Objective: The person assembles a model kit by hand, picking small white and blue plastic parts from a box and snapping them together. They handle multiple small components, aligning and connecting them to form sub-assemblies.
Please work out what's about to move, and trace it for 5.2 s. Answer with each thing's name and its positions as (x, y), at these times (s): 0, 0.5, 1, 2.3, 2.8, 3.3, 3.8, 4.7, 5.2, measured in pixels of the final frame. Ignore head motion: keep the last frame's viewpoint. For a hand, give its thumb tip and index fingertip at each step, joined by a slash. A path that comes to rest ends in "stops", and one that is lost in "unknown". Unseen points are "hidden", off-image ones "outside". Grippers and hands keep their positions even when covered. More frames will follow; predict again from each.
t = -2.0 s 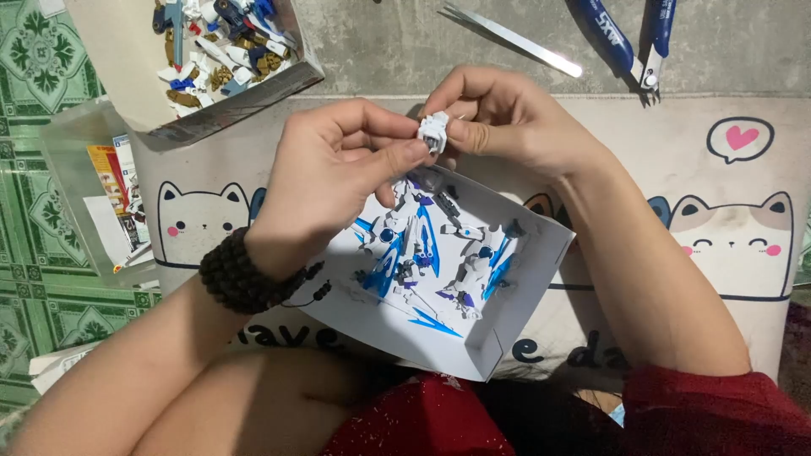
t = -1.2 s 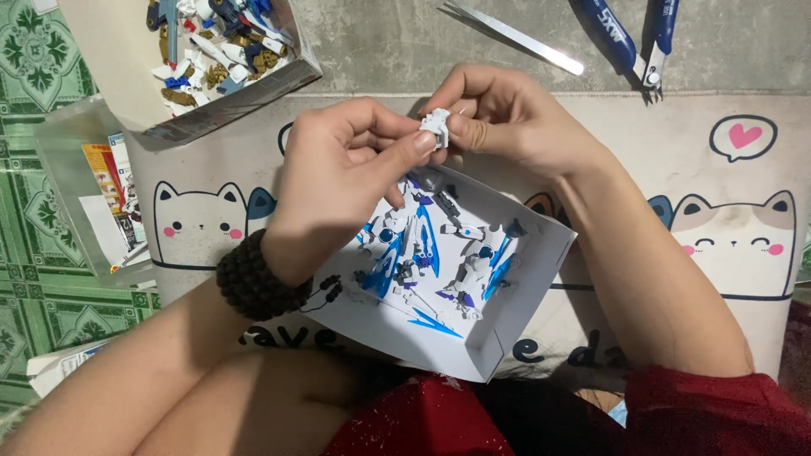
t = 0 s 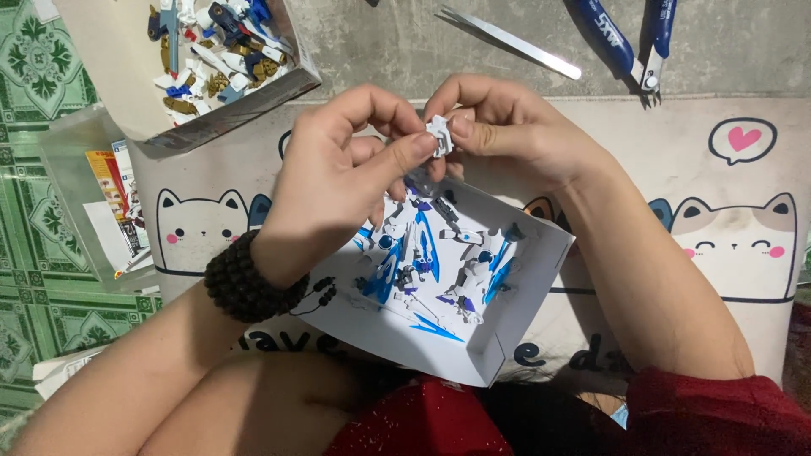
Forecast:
white model robot head: (438, 136) (442, 137) (441, 136) (481, 140) (471, 142) (457, 150) (446, 158) (436, 151) (439, 148)
left hand: (426, 149)/(419, 137) (418, 150)/(429, 133) (437, 156)/(442, 137) (400, 186)/(411, 157) (413, 194)/(433, 167) (422, 192)/(425, 154) (425, 193)/(426, 176) (416, 190)/(413, 180) (417, 181)/(416, 172)
right hand: (455, 133)/(433, 127) (460, 132)/(437, 129) (458, 138)/(432, 132) (507, 135)/(459, 124) (497, 138)/(454, 130) (484, 149)/(448, 128) (471, 169)/(447, 134) (461, 175)/(425, 86) (460, 171)/(449, 131)

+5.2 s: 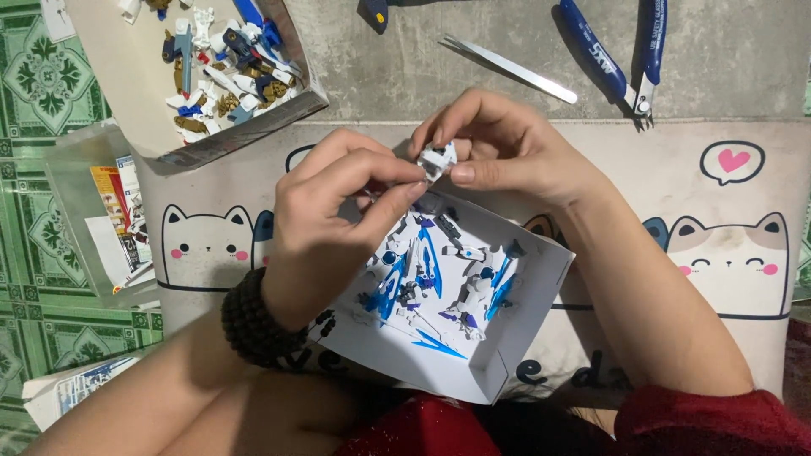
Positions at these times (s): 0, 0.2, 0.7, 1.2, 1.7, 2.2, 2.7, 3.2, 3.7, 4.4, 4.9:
white model robot head: (437, 161) (437, 157) (430, 157) (429, 157) (430, 161) (430, 157) (425, 156) (421, 153) (424, 151) (471, 127) (468, 121)
left hand: (416, 192)/(416, 183) (418, 183)/(420, 182) (410, 173)/(408, 175) (411, 174)/(417, 166) (409, 169)/(409, 168) (408, 173)/(405, 172) (413, 170)/(402, 173) (406, 174)/(392, 149) (411, 169)/(380, 110) (404, 310)/(417, 279) (392, 315)/(397, 271)
right hand: (457, 182)/(446, 145) (451, 182)/(431, 128) (443, 180)/(428, 147) (446, 171)/(429, 129) (440, 168)/(426, 147) (438, 165)/(432, 147) (438, 156)/(425, 137) (440, 162)/(418, 146) (447, 151)/(426, 136) (483, 120)/(459, 115) (482, 117)/(453, 112)

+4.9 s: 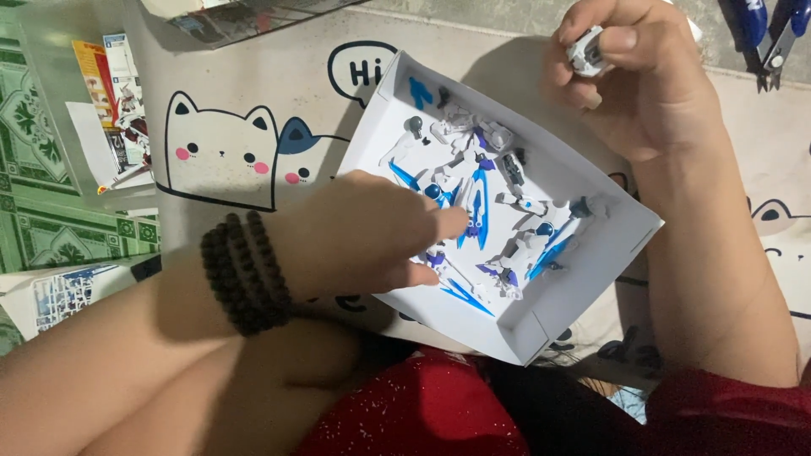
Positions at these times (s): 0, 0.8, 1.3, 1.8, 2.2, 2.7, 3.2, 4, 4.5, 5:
white model robot head: (587, 52) (552, 64) (545, 62) (533, 65) (533, 56) outside (559, 38) hidden hidden hidden
purple and white model torso: hidden (498, 84) (512, 72) (502, 67) (496, 53) (444, 115) (419, 95) hidden hidden hidden
tiny gray joint connector: hidden hidden hidden hidden hidden (521, 56) (543, 103) hidden hidden hidden
left hand: (429, 278)/(440, 229) (505, 109)/(525, 60) (528, 110)/(516, 65) (512, 99)/(509, 61) (512, 82)/(511, 40) (459, 127)/(457, 97) (435, 114)/(440, 70) unknown
right hand: (606, 50)/(571, 37) (561, 68)/(540, 47) (549, 65)/(530, 46) (538, 99)/(522, 37) (537, 86)/(517, 29) (624, 5)/outside (522, 87)/(507, 60) unknown

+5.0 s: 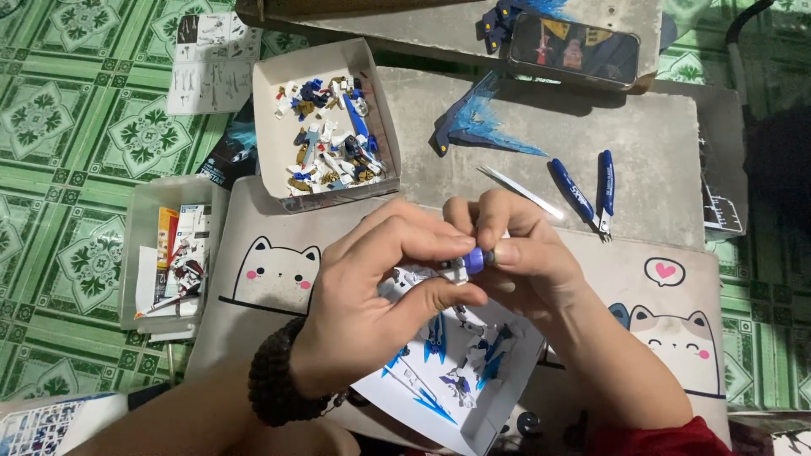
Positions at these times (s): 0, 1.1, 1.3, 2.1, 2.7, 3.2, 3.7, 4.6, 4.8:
white model robot head: hidden (497, 237) (491, 231) (489, 260) (497, 259) (500, 240) (501, 249) (482, 249) (480, 256)
purple and white model torso: (465, 265) (451, 252) (452, 258) (453, 271) (454, 268) (452, 256) (451, 255) (446, 258) (445, 266)
left hand: (480, 301)/(463, 254) (474, 285)/(453, 230) (479, 299)/(453, 245) (474, 307)/(461, 249) (471, 304)/(461, 273) (464, 304)/(464, 235) (455, 288)/(462, 242) (448, 281)/(450, 265) (445, 288)/(446, 273)
right hand: (499, 254)/(488, 244) (510, 254)/(494, 221) (492, 256)/(507, 191) (487, 291)/(499, 250) (491, 301)/(498, 256) (500, 272)/(494, 227) (501, 279)/(498, 245) (482, 274)/(470, 236) (479, 269)/(468, 245)

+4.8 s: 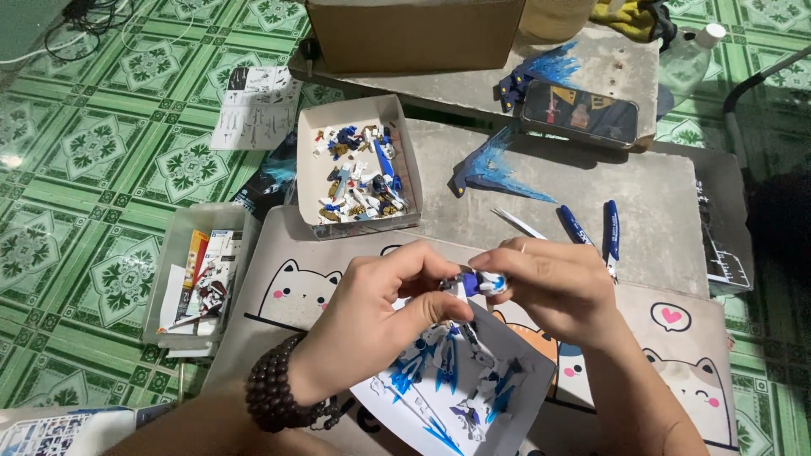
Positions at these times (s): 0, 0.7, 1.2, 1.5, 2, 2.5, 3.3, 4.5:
white model robot head: (492, 282) (489, 299) (484, 297) (484, 296) (476, 290) (476, 288) (478, 270) (493, 274)
purple and white model torso: (461, 285) (462, 299) (456, 296) (457, 293) (453, 289) (452, 285) (453, 270) (464, 289)
left hand: (461, 305)/(462, 291) (463, 324)/(461, 310) (453, 320)/(459, 303) (457, 316)/(459, 301) (456, 314)/(458, 299) (453, 306)/(453, 297) (455, 287)/(456, 287) (459, 303)/(468, 297)
right hand: (490, 295)/(482, 271) (486, 305)/(478, 281) (481, 299)/(474, 278) (487, 287)/(475, 276) (488, 293)/(467, 274) (485, 289)/(464, 270) (479, 288)/(466, 260) (510, 278)/(469, 258)

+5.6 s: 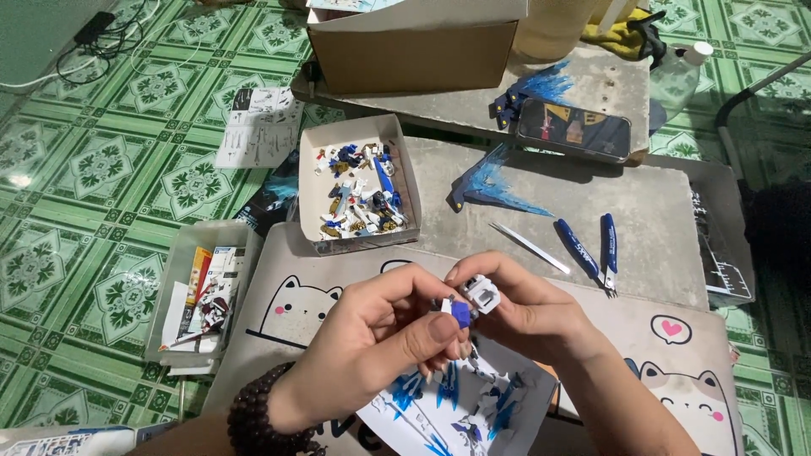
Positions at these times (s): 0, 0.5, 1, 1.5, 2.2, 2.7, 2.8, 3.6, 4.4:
white model robot head: (482, 294) (506, 222) (497, 265) (491, 266) (482, 269) (480, 273) (481, 273) hidden (481, 272)
purple and white model torso: (455, 313) (436, 306) (402, 351) hidden hidden hidden hidden (391, 354) hidden
left hand: (449, 327)/(461, 318) (437, 311)/(444, 298) (400, 355)/(398, 336) (386, 362)/(391, 361) (402, 359)/(405, 358) (409, 391)/(428, 391) (414, 369)/(420, 367) (406, 419)/(409, 426) (486, 414)/(501, 394)
right hand: (498, 302)/(457, 279) (514, 234)/(500, 213) (504, 274)/(495, 259) (499, 264)/(487, 263) (489, 277)/(487, 264) (491, 275)/(489, 271) stops

